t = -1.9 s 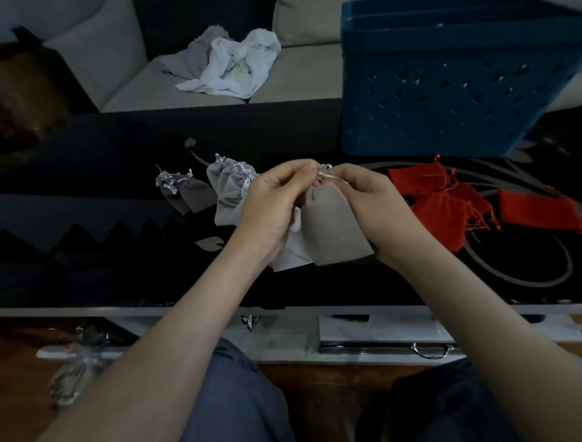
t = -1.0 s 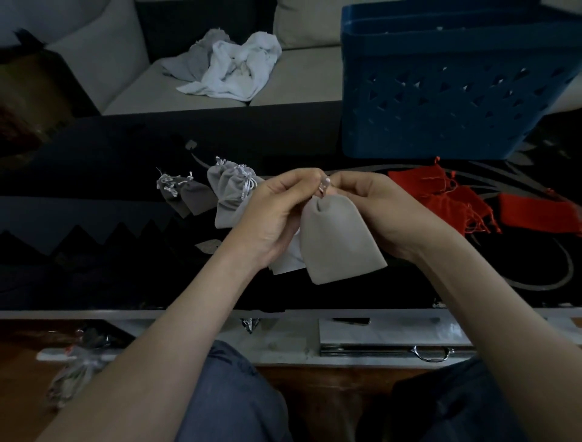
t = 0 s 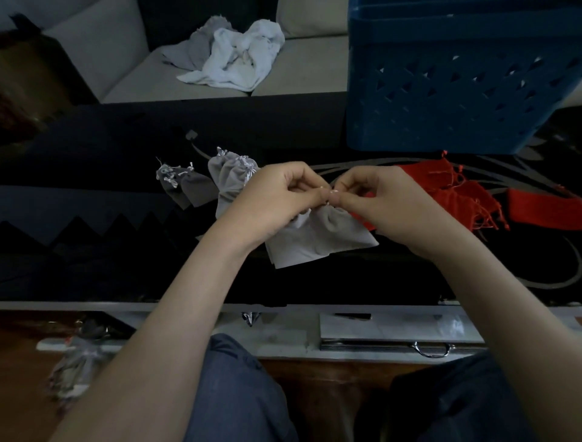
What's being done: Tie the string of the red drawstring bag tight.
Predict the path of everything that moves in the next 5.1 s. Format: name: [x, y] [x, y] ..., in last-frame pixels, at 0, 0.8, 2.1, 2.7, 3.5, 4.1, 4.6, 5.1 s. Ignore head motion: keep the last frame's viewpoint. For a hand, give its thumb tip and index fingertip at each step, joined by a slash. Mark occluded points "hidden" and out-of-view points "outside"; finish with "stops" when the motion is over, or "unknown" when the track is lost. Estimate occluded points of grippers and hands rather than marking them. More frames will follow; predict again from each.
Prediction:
grey drawstring bag: [344, 230] [341, 224] [347, 228] [359, 229] [358, 228] [358, 223] [345, 226] [347, 223]
left hand: [333, 194]/[332, 194] [326, 173]/[325, 170] [334, 180]/[339, 174] [342, 185]/[349, 182] [340, 181]/[344, 177] [349, 172]/[351, 171] [340, 172]/[342, 166] [344, 168]/[343, 164]
right hand: [324, 195]/[332, 203] [342, 169]/[334, 181] [341, 185]/[330, 187] [346, 186]/[342, 193] [345, 185]/[336, 184] [355, 176]/[347, 176] [352, 172]/[337, 168] [353, 171]/[350, 176]

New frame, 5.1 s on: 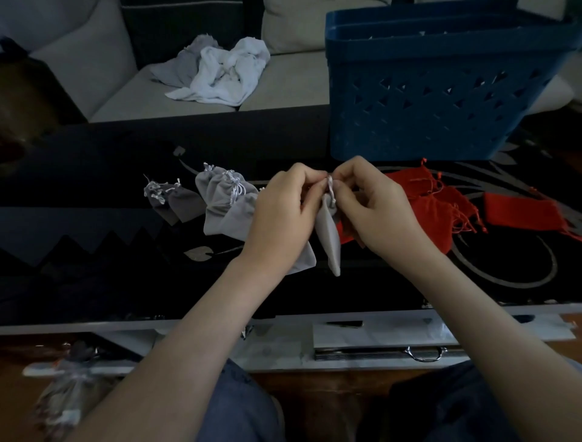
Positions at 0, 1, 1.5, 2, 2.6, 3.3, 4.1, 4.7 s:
grey drawstring bag: [328, 233] [333, 209] [329, 218] [292, 250] [280, 254] [301, 259] stops
red drawstring bag: [346, 230] [346, 230] [346, 230] [346, 230] [346, 230] [340, 227] [353, 224] [327, 218]
left hand: [323, 181]/[323, 176] [306, 171]/[312, 182] [308, 185]/[297, 202] [268, 226]/[282, 210] [287, 247]/[275, 208] [334, 227]/[330, 225] [300, 177]/[329, 202] [272, 167]/[317, 182]
right hand: [332, 183]/[330, 188] [341, 172]/[338, 179] [345, 192]/[332, 175] [302, 227]/[285, 209] [293, 233]/[288, 212] [342, 227]/[350, 195] [341, 204]/[343, 189] [360, 179]/[344, 166]

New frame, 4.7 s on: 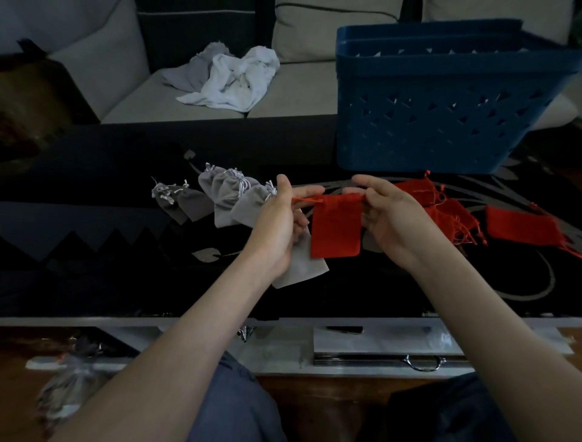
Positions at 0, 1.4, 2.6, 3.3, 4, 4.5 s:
red drawstring bag: [336, 226] [334, 215] [343, 231] [362, 257] [352, 245] [341, 245]
left hand: [281, 175]/[324, 191] [319, 208]/[330, 221] [318, 170]/[343, 191] [328, 186]/[327, 225] [312, 189]/[324, 199] [322, 193]/[323, 187]
right hand: [365, 189]/[350, 176] [326, 217]/[311, 179] [332, 200]/[333, 190] [327, 198]/[320, 192] [333, 206]/[337, 181] [337, 193]/[335, 175]

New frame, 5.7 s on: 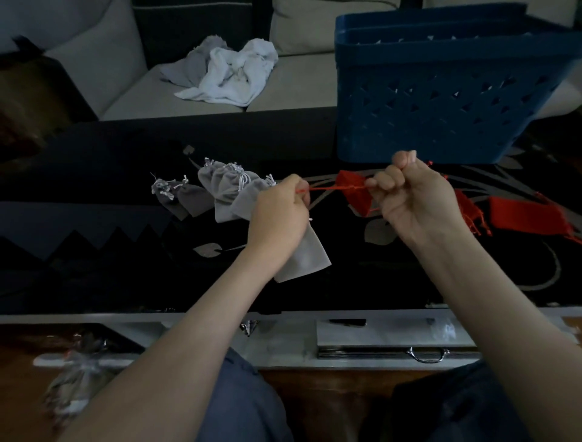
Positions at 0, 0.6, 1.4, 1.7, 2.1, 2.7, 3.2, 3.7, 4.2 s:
red drawstring bag: [356, 192] [326, 240] [329, 243] [339, 240] [342, 238] [327, 233] [318, 241] [322, 249] [334, 244]
left hand: [289, 195]/[306, 203] [315, 167]/[329, 189] [331, 187]/[341, 197] [336, 192]/[345, 196] [343, 193]/[357, 192] [322, 181]/[337, 186] [321, 189]/[317, 175] [322, 198]/[330, 201] [323, 190]/[331, 192]
right hand: [403, 151]/[398, 162] [328, 199]/[324, 198] [334, 197]/[333, 185] [333, 195]/[337, 189] [337, 182]/[342, 181] [322, 186]/[322, 188] [338, 202]/[338, 216] [343, 192]/[334, 205] [332, 198]/[326, 188]

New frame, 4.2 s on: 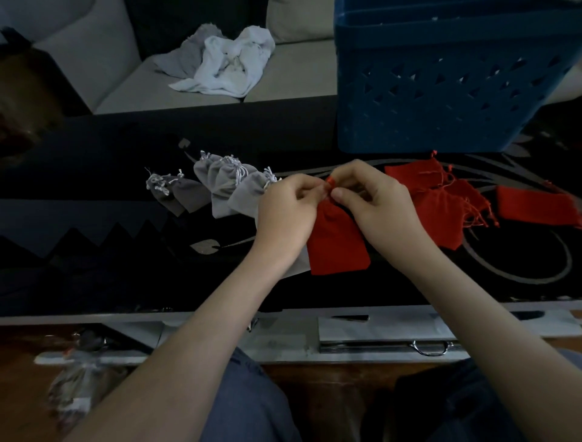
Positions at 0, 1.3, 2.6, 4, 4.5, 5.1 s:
red drawstring bag: [336, 239] [324, 247] [328, 231] [341, 248] [335, 245] [341, 226]
left hand: [323, 182]/[332, 184] [334, 189]/[337, 199] [321, 172]/[330, 174] [326, 212]/[330, 213] [328, 203]/[331, 198] [329, 182]/[331, 181]
right hand: [333, 190]/[326, 180] [345, 185]/[342, 190] [324, 181]/[320, 193] [329, 208]/[331, 212] [332, 196]/[332, 204] [338, 183]/[327, 177]

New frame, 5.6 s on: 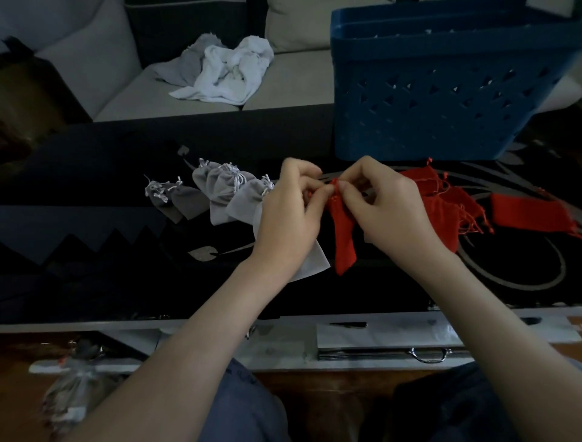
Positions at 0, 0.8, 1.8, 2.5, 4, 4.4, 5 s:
red drawstring bag: [343, 231] [329, 223] [352, 235] hidden [359, 237] stops
red drawstring bag: [441, 221] [441, 221] [441, 221] [428, 221] [319, 224] [317, 237] [326, 250]
left hand: [330, 183]/[324, 173] [317, 184]/[321, 192] [322, 237]/[338, 208] [390, 201]/[383, 220] [263, 166]/[278, 182] [300, 176]/[322, 197] [348, 190]/[350, 208]
right hand: [340, 181]/[338, 186] [345, 181]/[341, 188] [356, 210]/[364, 189] [438, 193]/[440, 186] [372, 185]/[366, 203] [361, 182]/[365, 187] [316, 182]/[307, 179]

